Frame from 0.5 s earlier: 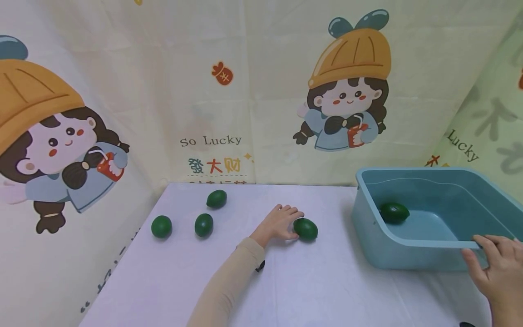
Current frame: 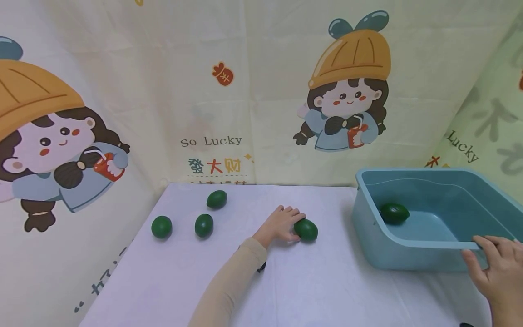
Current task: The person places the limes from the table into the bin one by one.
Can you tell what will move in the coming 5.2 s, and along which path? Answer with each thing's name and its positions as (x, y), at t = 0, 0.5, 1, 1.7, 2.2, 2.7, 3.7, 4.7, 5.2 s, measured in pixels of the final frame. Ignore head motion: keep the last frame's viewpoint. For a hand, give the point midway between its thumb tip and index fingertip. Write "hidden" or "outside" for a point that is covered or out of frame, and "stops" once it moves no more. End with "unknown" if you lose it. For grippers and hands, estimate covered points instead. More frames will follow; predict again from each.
green lime: (306, 230) (306, 230) (306, 229) (307, 228) (306, 228) (306, 227) (308, 225) (314, 220) (316, 219)
left hand: (303, 230) (304, 231) (305, 231) (306, 231) (305, 231) (305, 230) (307, 228) (313, 223) (315, 222)

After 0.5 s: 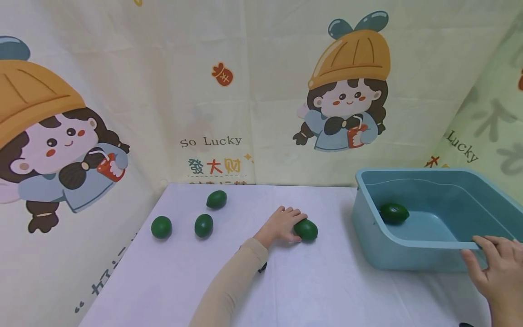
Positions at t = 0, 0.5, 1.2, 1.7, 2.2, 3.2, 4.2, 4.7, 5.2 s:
green lime: (306, 230) (306, 230) (307, 228) (306, 229) (306, 228) (308, 225) (314, 220) (316, 219) (318, 218)
left hand: (304, 231) (305, 231) (306, 231) (305, 231) (305, 230) (307, 228) (313, 223) (315, 222) (317, 221)

